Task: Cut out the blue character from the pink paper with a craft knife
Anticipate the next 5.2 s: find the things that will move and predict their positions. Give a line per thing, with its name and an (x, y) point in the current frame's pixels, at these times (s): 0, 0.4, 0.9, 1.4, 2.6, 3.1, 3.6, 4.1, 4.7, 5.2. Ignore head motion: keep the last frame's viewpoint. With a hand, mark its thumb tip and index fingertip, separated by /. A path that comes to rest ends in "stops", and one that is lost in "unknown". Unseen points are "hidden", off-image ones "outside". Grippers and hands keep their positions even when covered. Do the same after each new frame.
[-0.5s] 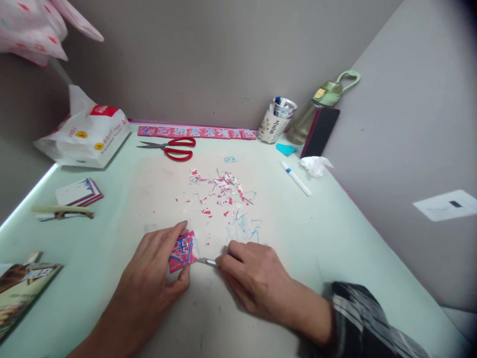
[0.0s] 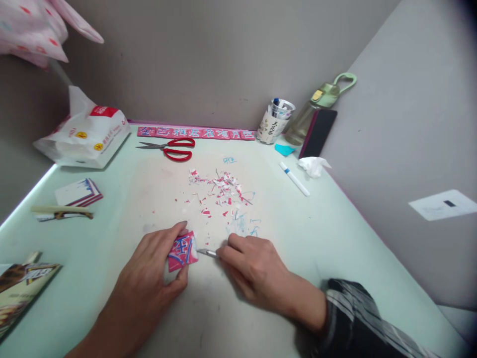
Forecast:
right hand: (226, 261)/(223, 265) (226, 267)/(226, 275) (227, 267)/(222, 271) (225, 265)/(218, 270) (227, 264)/(221, 270) (230, 265)/(222, 269) (229, 263)/(221, 267) (229, 265)/(221, 267) (218, 265)/(201, 252) (218, 268)/(199, 255)

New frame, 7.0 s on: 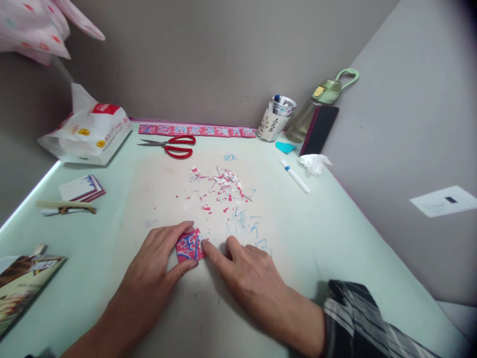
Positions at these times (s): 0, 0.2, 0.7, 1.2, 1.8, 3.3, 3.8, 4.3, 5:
silver craft knife: hidden hidden (239, 219) (217, 255) (216, 257) (216, 251) (214, 255) (213, 254) (217, 256)
right hand: (227, 264)/(203, 242) (227, 263)/(204, 241) (246, 226)/(239, 218) (227, 262)/(225, 264) (227, 264)/(223, 268) (227, 259)/(224, 267) (226, 264)/(223, 270) stops

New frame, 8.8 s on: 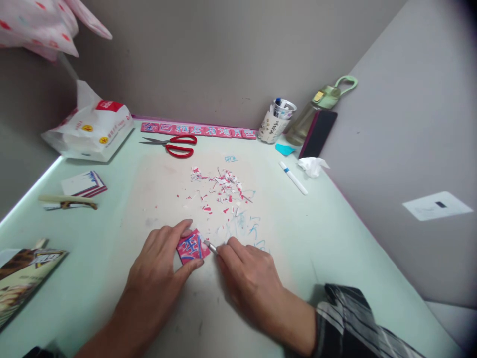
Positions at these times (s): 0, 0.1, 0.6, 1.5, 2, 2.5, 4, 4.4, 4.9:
pink paper square with blue character: (192, 247) (192, 247) (192, 247) (192, 247) (192, 247) (190, 248) (189, 250) (199, 262) (206, 269)
silver craft knife: (212, 248) (211, 246) (210, 246) (211, 245) (211, 243) (210, 244) (220, 228) (219, 233) (221, 237)
left hand: (193, 250)/(189, 224) (193, 249)/(188, 224) (193, 249)/(189, 224) (192, 251)/(185, 225) (192, 250)/(186, 225) (190, 254)/(187, 223) (193, 255)/(184, 220) (203, 270)/(197, 228) (209, 279)/(212, 239)
right hand: (233, 264)/(220, 266) (233, 263)/(220, 264) (235, 264)/(220, 263) (234, 264)/(219, 262) (233, 262)/(219, 262) (231, 257)/(221, 265) (226, 236)/(226, 240) (205, 271)/(222, 256) (223, 259)/(221, 268)

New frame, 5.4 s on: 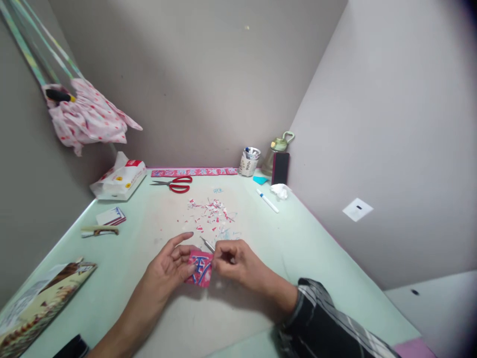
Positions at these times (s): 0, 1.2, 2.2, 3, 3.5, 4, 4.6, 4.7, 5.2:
pink paper square with blue character: (199, 268) (193, 264) (126, 239) (179, 259) (180, 265) stops
silver craft knife: (210, 248) (201, 246) (185, 269) (212, 228) (205, 260) (202, 261) stops
left hand: (197, 259)/(191, 235) (198, 263)/(196, 240) (134, 231)/(130, 225) (181, 251)/(176, 237) (186, 269)/(183, 241) (189, 267)/(184, 240) (190, 264)/(184, 241) stops
right hand: (213, 266)/(220, 272) (201, 262)/(198, 256) (190, 280)/(181, 283) (213, 233)/(213, 247) (212, 263)/(200, 262) (208, 264)/(199, 269) (208, 276)/(199, 277) (204, 280)/(198, 282) (206, 280)/(201, 279)

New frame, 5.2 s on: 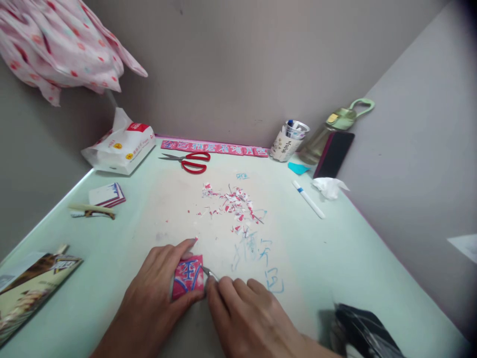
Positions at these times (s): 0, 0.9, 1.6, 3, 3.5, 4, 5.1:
pink paper square with blue character: (188, 275) (188, 276) (188, 276) (188, 276) (188, 277) (188, 277) (204, 287)
silver craft knife: (212, 274) (210, 273) (210, 272) (210, 274) (212, 273) (221, 249) (227, 265)
left hand: (200, 277)/(195, 243) (197, 279)/(193, 242) (197, 279)/(193, 242) (197, 278)/(194, 242) (198, 277)/(195, 242) (195, 280)/(193, 243) (206, 290)/(207, 254)
right hand: (220, 307)/(213, 306) (231, 296)/(218, 292) (228, 294)/(215, 291) (229, 298)/(216, 292) (229, 299)/(215, 295) (238, 284)/(222, 271) (216, 277)/(226, 302)

